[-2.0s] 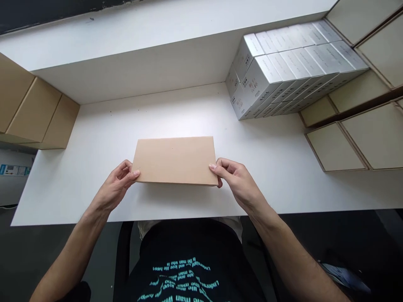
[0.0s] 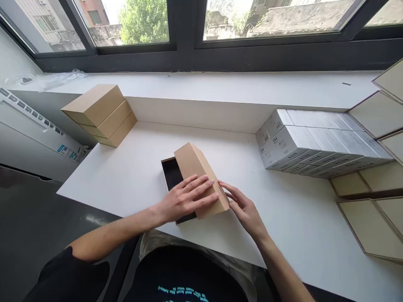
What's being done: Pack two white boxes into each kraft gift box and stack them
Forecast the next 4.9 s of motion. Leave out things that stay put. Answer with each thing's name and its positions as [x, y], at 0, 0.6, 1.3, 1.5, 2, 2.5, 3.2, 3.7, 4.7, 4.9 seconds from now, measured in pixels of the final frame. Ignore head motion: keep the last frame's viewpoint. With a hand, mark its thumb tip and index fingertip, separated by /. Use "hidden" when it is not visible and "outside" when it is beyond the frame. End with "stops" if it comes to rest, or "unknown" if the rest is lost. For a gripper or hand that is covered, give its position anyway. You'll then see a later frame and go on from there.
kraft gift box: [194, 182] [204, 188] [200, 191] [202, 191] [204, 187] [205, 186] stops
small white box: [283, 143] [283, 143] [283, 143] [299, 145] [291, 150] [214, 204] [204, 216] [217, 213] hidden hidden
small white box: [271, 157] [271, 157] [271, 157] [271, 157] [271, 157] [271, 157] [271, 157] [264, 155] [207, 208] [209, 209]
left hand: [200, 201]/[218, 197] [229, 154]/[227, 157] [193, 146]/[192, 149] [194, 145]/[192, 148] [192, 143]/[192, 145] stops
right hand: [227, 198]/[217, 183] [235, 177]/[230, 174] [277, 155]/[277, 156] [300, 146]/[315, 149] [296, 150]/[313, 150] [222, 192]/[216, 191] [196, 211]/[197, 210] [268, 155]/[274, 149] [204, 210]/[197, 204] [197, 213]/[204, 214]

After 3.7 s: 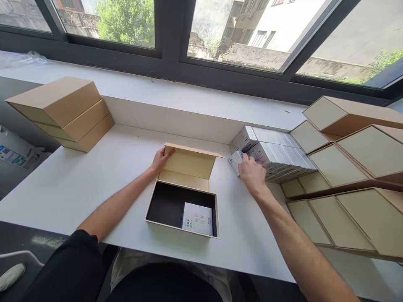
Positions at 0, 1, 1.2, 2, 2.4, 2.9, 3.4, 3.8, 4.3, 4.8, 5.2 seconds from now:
small white box: [237, 163] [189, 215] [191, 216] [200, 219] stops
small white box: [244, 138] [244, 138] [244, 138] [244, 138] [243, 139] [170, 201] [164, 211] [165, 211] [165, 211] [165, 211] hidden
small white box: hidden hidden hidden hidden hidden [234, 145] [234, 145] [238, 146] [235, 144] [229, 142] [164, 209]
right hand: [240, 163]/[244, 157] [187, 218]/[180, 212] [180, 222]/[186, 221] [260, 149]/[262, 146] [245, 135]/[256, 135] [179, 192]/[181, 192] [175, 200]/[170, 199] [240, 150]/[238, 143] [232, 150]/[237, 146] [238, 145]/[239, 140] [175, 199]/[174, 197]

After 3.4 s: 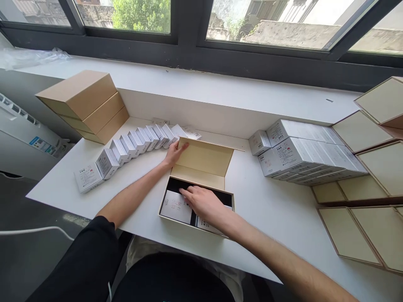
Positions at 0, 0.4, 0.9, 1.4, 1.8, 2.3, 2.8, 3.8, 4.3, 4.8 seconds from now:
kraft gift box: [199, 188] [199, 193] [201, 192] [200, 192] [198, 189] [199, 191] [207, 221] [104, 104] [71, 67] [67, 69]
small white box: [259, 142] [261, 143] [257, 140] [253, 138] [177, 206] [177, 208] hidden hidden hidden hidden
left hand: [189, 144]/[188, 144] [189, 145]/[188, 146] [190, 144]/[189, 146] [189, 144]/[189, 145] [188, 144]/[187, 145] [184, 141]/[184, 146] [195, 215]/[204, 210] unknown
right hand: [188, 198]/[183, 196] [265, 147]/[261, 140] [254, 147]/[260, 142] [264, 142]/[264, 136] [188, 196]/[187, 195] [232, 186]/[222, 186] [269, 199]/[260, 202] [252, 198]/[246, 202] [252, 198]/[245, 200] [242, 196]/[236, 202]

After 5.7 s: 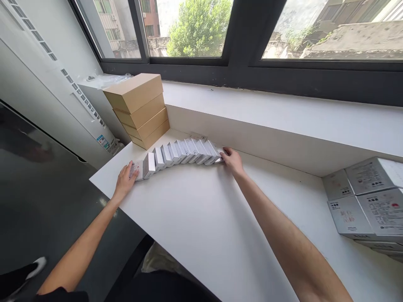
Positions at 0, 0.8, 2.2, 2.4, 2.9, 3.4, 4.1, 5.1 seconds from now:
long row of white boxes: [176, 154] [181, 152] [285, 173] [288, 173] [287, 179] stops
short row of white boxes: hidden hidden [191, 173] [191, 173] [191, 173] [176, 169] [184, 182] [325, 170]
left hand: [136, 170]/[129, 161] [160, 157]/[153, 147] [250, 172]/[246, 155] [253, 173]/[255, 159] [180, 165]/[175, 152] [156, 162]/[150, 155] [168, 189]/[165, 169] [234, 153]/[231, 136]
right hand: [220, 153]/[221, 148] [204, 151]/[208, 144] [305, 200]/[300, 200] [289, 194]/[283, 193] [239, 184]/[236, 185] [205, 168]/[204, 161] [195, 201]/[204, 178] [350, 221]/[348, 201]

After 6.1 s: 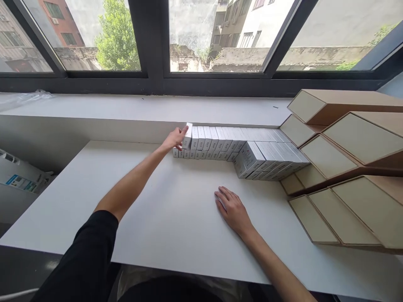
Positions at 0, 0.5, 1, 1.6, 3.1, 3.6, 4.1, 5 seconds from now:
small white box: [176, 153] [177, 148] [171, 136] [183, 138] stops
kraft gift box: hidden hidden hidden hidden [218, 219] [184, 210] [180, 211] [195, 195]
left hand: [187, 127]/[182, 134] [183, 152]/[178, 140] [181, 144]/[170, 127] [188, 153]/[174, 132] [187, 212]/[181, 193] [161, 203]/[151, 205] [149, 205]/[153, 203] [165, 183]/[171, 180]
right hand: [218, 201]/[214, 195] [219, 201]/[215, 195] [219, 201]/[216, 195] [219, 202]/[215, 196] [243, 225]/[243, 208] [209, 201]/[218, 210] [207, 204]/[209, 212] [244, 203]/[238, 202]

